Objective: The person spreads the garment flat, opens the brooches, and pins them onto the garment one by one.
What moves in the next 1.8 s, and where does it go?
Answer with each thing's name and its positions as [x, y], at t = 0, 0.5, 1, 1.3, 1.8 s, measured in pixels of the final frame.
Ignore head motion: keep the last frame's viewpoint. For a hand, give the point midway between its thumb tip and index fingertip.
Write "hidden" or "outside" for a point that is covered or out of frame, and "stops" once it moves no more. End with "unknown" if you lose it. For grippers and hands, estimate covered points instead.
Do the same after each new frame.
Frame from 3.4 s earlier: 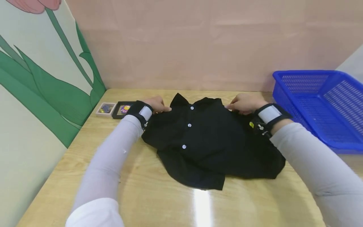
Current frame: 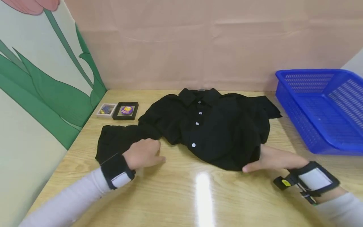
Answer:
black button-up shirt: hidden [211, 120] [209, 133] [208, 145] [208, 146]

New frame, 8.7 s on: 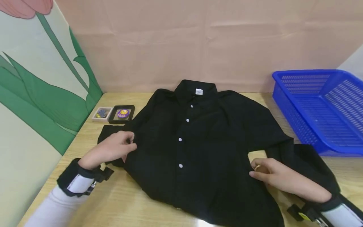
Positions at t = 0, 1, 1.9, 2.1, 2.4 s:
left hand: [142, 144] [164, 153] [186, 112] [186, 111] [186, 109]

